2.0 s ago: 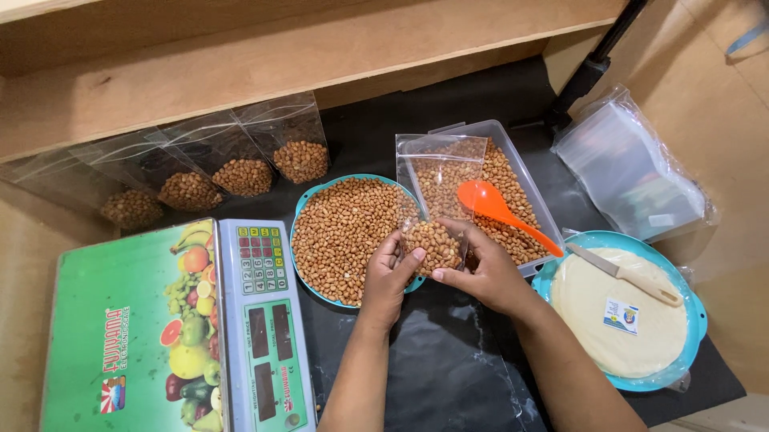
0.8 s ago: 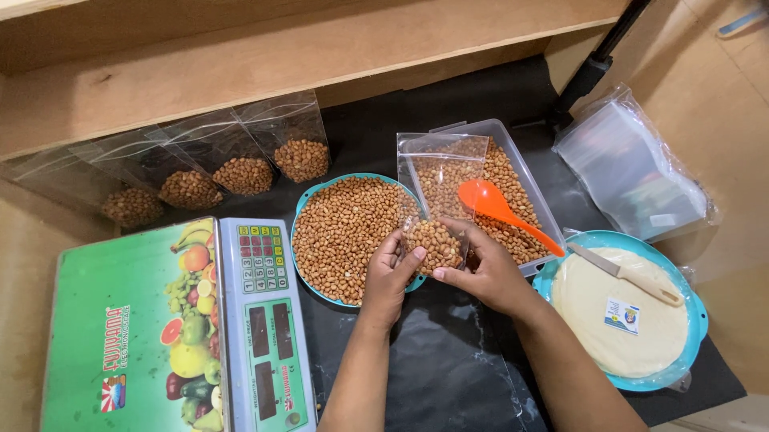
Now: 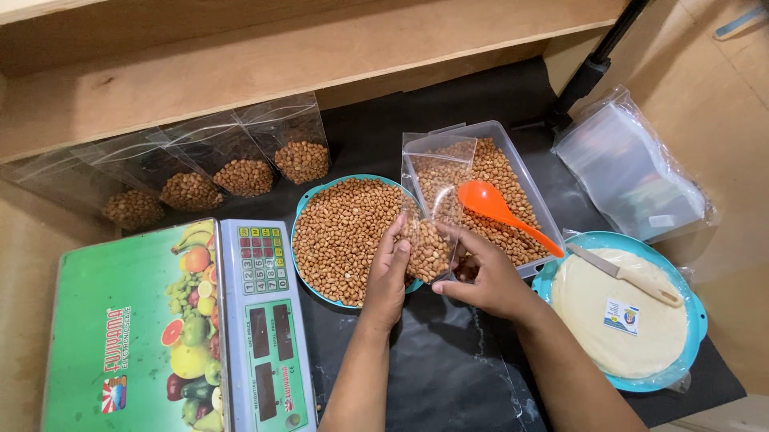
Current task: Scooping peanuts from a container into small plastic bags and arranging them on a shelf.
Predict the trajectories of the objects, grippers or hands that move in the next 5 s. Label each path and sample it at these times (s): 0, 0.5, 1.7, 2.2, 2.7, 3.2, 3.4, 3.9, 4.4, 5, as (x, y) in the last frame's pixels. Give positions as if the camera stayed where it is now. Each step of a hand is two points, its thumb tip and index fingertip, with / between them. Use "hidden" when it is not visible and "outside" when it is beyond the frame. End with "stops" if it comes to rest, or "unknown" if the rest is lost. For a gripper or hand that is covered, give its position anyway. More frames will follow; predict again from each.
clear zip bag of peanuts: (430, 218) (424, 221) (461, 235) (395, 158) (369, 138) (358, 140) (359, 148) (354, 151) stops
left hand: (404, 241)/(405, 215) (436, 272)/(405, 216) (460, 300)/(429, 218) (417, 204)/(342, 154) (356, 176)/(311, 135) (335, 166)/(323, 145) (338, 170)/(322, 148) (341, 173)/(320, 148) (331, 176)/(317, 150) (340, 190)/(333, 171)
right hand: (437, 293)/(435, 227) (435, 298)/(435, 229) (527, 274)/(510, 193) (453, 146)/(443, 123) (395, 109)/(387, 109) (382, 117)/(376, 114) (380, 128)/(374, 125) (376, 127)/(368, 127) (381, 124)/(374, 120) (380, 123)/(376, 119)

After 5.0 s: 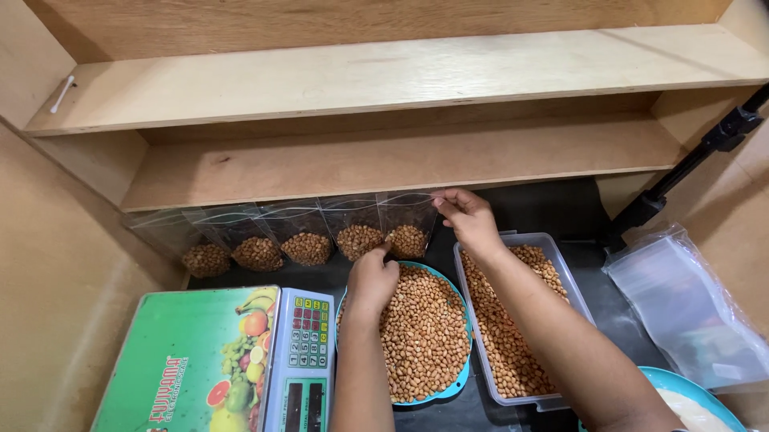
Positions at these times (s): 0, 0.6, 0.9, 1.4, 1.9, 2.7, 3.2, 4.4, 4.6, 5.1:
clear zip bag of peanuts: (406, 228) (406, 227) (407, 224) (405, 223) (406, 221) (407, 221) (409, 221) (418, 215) stops
left hand: (391, 262)/(386, 242) (393, 257)/(387, 241) (394, 254)/(387, 241) (394, 254)/(388, 240) (395, 252)/(388, 239) (400, 255)/(390, 233) (402, 256)/(391, 231) (408, 246)/(404, 229) (414, 237)/(406, 213) (661, 331)/(655, 262)
right hand: (438, 202)/(434, 197) (429, 221)/(438, 192) (421, 233)/(436, 201) (421, 243)/(435, 207) (426, 243)/(446, 201) (425, 249)/(443, 204) (425, 249)/(445, 203) (458, 274)/(477, 209) (546, 318)/(564, 230) outside

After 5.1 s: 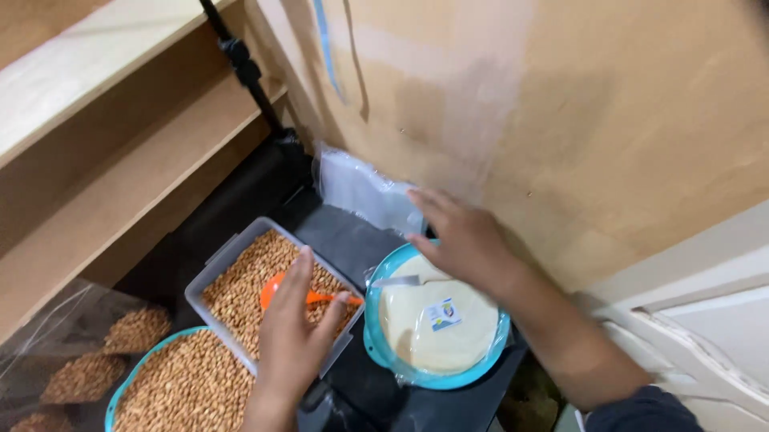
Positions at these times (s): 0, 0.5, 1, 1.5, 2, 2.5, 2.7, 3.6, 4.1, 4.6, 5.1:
pack of empty plastic bags: (370, 194) (373, 196) (368, 210) (266, 264) (167, 325) (146, 333) (171, 331) (200, 356) (200, 356) (203, 361) (205, 361)
left hand: (338, 295)/(300, 248) (392, 292)/(359, 243) (365, 339)/(323, 288) (267, 420)/(179, 358) (186, 388)/(187, 348) (128, 366)/(130, 337) (132, 367)/(136, 338) (175, 381)/(162, 374) (172, 388)/(155, 375) (176, 390)/(161, 375) (181, 387)/(168, 373)
right hand: (412, 240)/(417, 189) (405, 228)/(410, 185) (403, 233)/(402, 219) (338, 295)/(338, 277) (243, 353)/(254, 323) (219, 346)/(211, 305) (234, 318)/(223, 266) (242, 338)/(216, 340) (235, 349)/(210, 326) (235, 348)/(220, 336) (233, 345)/(222, 335)

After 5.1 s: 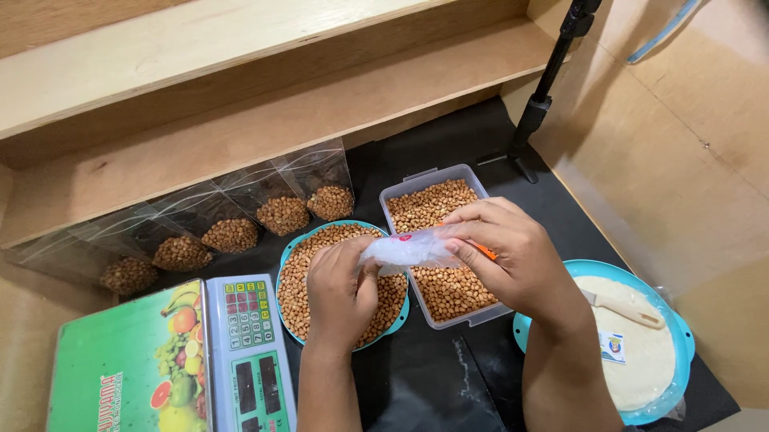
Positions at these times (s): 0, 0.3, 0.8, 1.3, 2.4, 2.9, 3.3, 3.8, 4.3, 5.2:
single empty clear zip bag: hidden hidden hidden hidden hidden hidden hidden hidden (452, 222) (516, 206)
left hand: (376, 260)/(375, 244) (376, 261)/(375, 243) (377, 261)/(375, 243) (384, 258)/(380, 245) (389, 259)/(384, 244) (404, 264)/(389, 238) (413, 266)/(391, 238) (413, 266)/(391, 239) (408, 263)/(388, 239) (403, 257)/(385, 235)
right hand: (452, 247)/(445, 234) (460, 249)/(446, 234) (460, 248)/(453, 238) (455, 238)/(453, 226) (448, 237)/(447, 228) (445, 238)/(444, 227) (446, 238)/(443, 228) (448, 233)/(448, 224) (483, 210)/(486, 212) (588, 202)/(585, 210)

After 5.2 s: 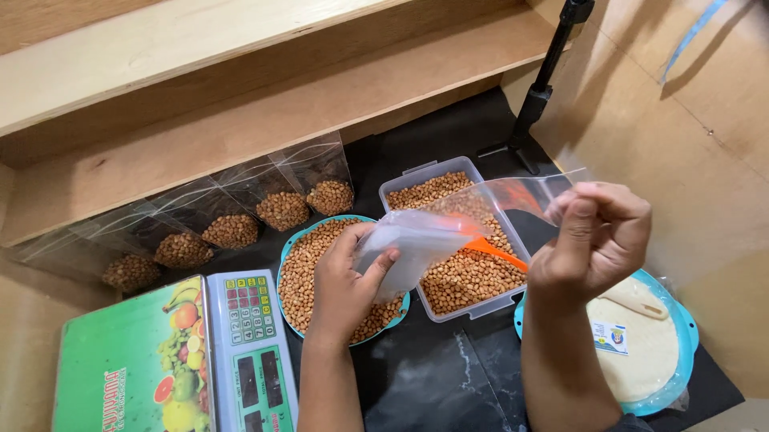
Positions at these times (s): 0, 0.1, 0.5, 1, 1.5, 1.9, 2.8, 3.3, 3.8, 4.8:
pack of empty plastic bags: (408, 247) (408, 247) (400, 246) (405, 252) (410, 260) (414, 264) (411, 262) (407, 264) (404, 264) (399, 263)
single empty clear zip bag: (511, 199) (529, 197) (519, 175) (513, 170) (516, 157) (457, 162) (427, 196) (413, 221) (400, 228) hidden
left hand: (400, 252)/(381, 230) (398, 251)/(381, 229) (384, 242)/(369, 224) (392, 254)/(372, 240) (383, 253)/(375, 245) (369, 242)/(379, 238) (370, 239)/(317, 198) (374, 241)/(349, 199) (375, 240)/(377, 224) (369, 233)/(372, 235)
right hand: (582, 194)/(579, 202) (598, 194)/(593, 199) (622, 184)/(613, 185) (590, 167)/(588, 164) (589, 166)/(588, 160) (544, 165)/(543, 159) (488, 182)/(483, 176) (447, 215)/(440, 205) (439, 222)/(431, 213) (412, 268)/(419, 230)

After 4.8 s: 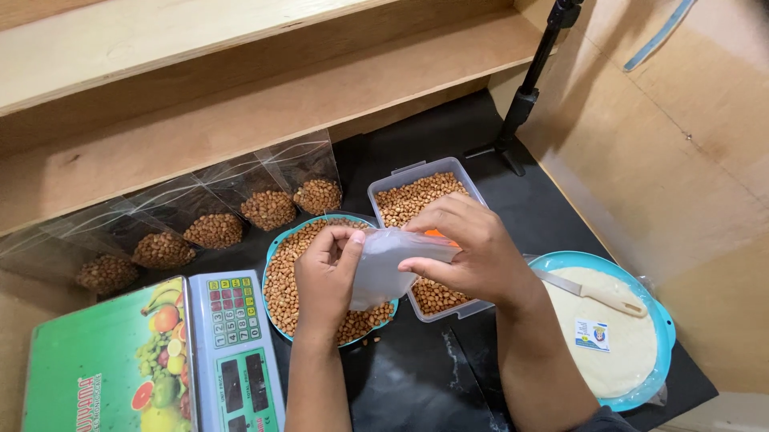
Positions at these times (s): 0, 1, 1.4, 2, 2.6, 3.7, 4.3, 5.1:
pack of empty plastic bags: (389, 264) (386, 266) (385, 263) (405, 251) (412, 225) (397, 243) (393, 250) (391, 255)
single empty clear zip bag: hidden hidden hidden (369, 232) (388, 193) (380, 197) (382, 201) (385, 205)
left hand: (358, 234)/(361, 236) (359, 238)/(359, 242) (356, 237)/(357, 240) (342, 233)/(346, 235) (339, 250)/(340, 218) (347, 242)/(344, 229) stops
right hand: (402, 270)/(409, 231) (399, 256)/(411, 240) (400, 246)/(410, 241) (449, 215)/(455, 216) (503, 185)/(495, 194) (453, 209)/(449, 195) (439, 235)/(436, 207) (436, 242)/(431, 215)

